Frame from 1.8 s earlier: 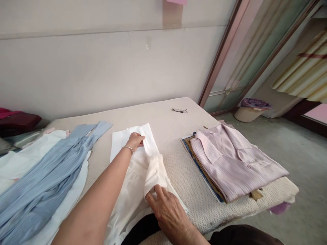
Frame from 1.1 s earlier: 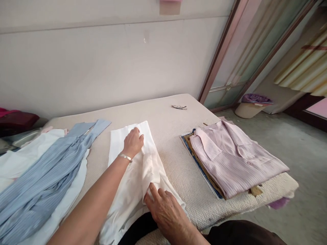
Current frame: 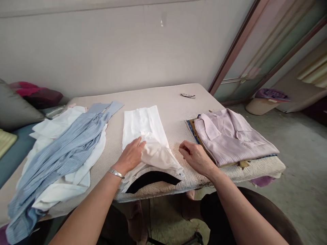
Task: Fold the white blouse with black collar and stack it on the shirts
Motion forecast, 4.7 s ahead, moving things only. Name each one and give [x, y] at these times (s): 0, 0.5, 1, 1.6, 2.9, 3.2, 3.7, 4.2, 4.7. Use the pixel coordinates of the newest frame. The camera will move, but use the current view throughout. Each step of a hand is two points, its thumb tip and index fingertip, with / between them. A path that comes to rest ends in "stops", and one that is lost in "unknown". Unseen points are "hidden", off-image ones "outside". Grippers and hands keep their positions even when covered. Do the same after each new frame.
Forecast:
white blouse with black collar: [148, 148] [146, 147] [143, 147] [144, 149] [144, 150] [144, 150] [142, 148] stops
left hand: [137, 150]/[145, 143] [134, 153]/[140, 147] [121, 163]/[124, 164] [124, 169]/[126, 169] [134, 184]/[135, 179] [136, 182]/[137, 181] [140, 187]/[139, 181] [135, 179]/[132, 175] [124, 154]/[125, 159]
right hand: [180, 150]/[180, 153] [175, 164]/[180, 170] [167, 161]/[177, 169] [167, 162]/[169, 168] [134, 125]/[137, 125] [132, 123]/[133, 121] [120, 124]/[126, 119] [121, 120]/[125, 115] [143, 159]/[146, 155]

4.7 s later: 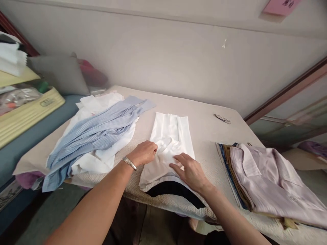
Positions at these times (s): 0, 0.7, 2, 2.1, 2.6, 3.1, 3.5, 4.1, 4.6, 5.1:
left hand: [153, 151]/[153, 157] [158, 149]/[159, 152] [173, 167]/[179, 166] [174, 167]/[179, 166] [169, 159]/[170, 147] [165, 146]/[170, 144] [166, 152]/[172, 146] [176, 162]/[178, 150] stops
right hand: [172, 164]/[174, 161] [168, 157]/[168, 159] [204, 144]/[202, 150] [203, 144]/[201, 150] [193, 147]/[190, 151] [182, 153]/[179, 153] [171, 161]/[173, 149] [188, 121]/[189, 125] [190, 119]/[190, 121] [176, 119]/[182, 116]

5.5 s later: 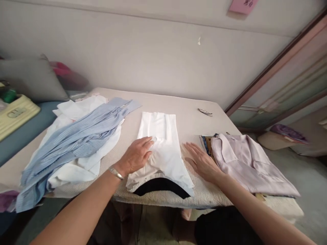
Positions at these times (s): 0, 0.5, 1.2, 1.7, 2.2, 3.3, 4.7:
white blouse with black collar: [160, 151] [160, 154] [161, 154] [165, 164] [160, 151] [160, 146] [160, 145]
left hand: [150, 152]/[157, 143] [107, 188]/[133, 172] [129, 185]/[134, 189] [135, 153]/[136, 156] [145, 134]/[141, 137] [143, 125]/[141, 128] [149, 127]/[143, 120]
right hand: [187, 155]/[183, 143] [201, 191]/[184, 179] [194, 190]/[182, 183] [199, 150]/[201, 159] [176, 139]/[176, 139] [176, 131]/[176, 132] [174, 128]/[179, 123]

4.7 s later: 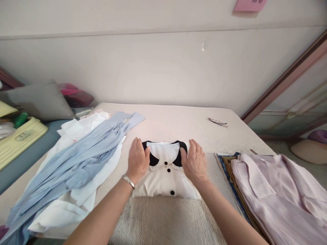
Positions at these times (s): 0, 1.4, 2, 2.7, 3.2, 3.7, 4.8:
white blouse with black collar: [166, 171] [164, 170] [165, 170] [165, 193] [166, 192] [164, 193] [290, 199]
left hand: [151, 149]/[145, 140] [130, 191]/[134, 194] [137, 197]/[140, 201] [158, 185]/[149, 168] [132, 178]/[128, 180] [141, 181]/[138, 184] unknown
right hand: [182, 150]/[188, 141] [194, 193]/[187, 181] [196, 194]/[188, 185] [168, 191]/[177, 171] [190, 182]/[195, 178] [191, 187]/[191, 189] outside

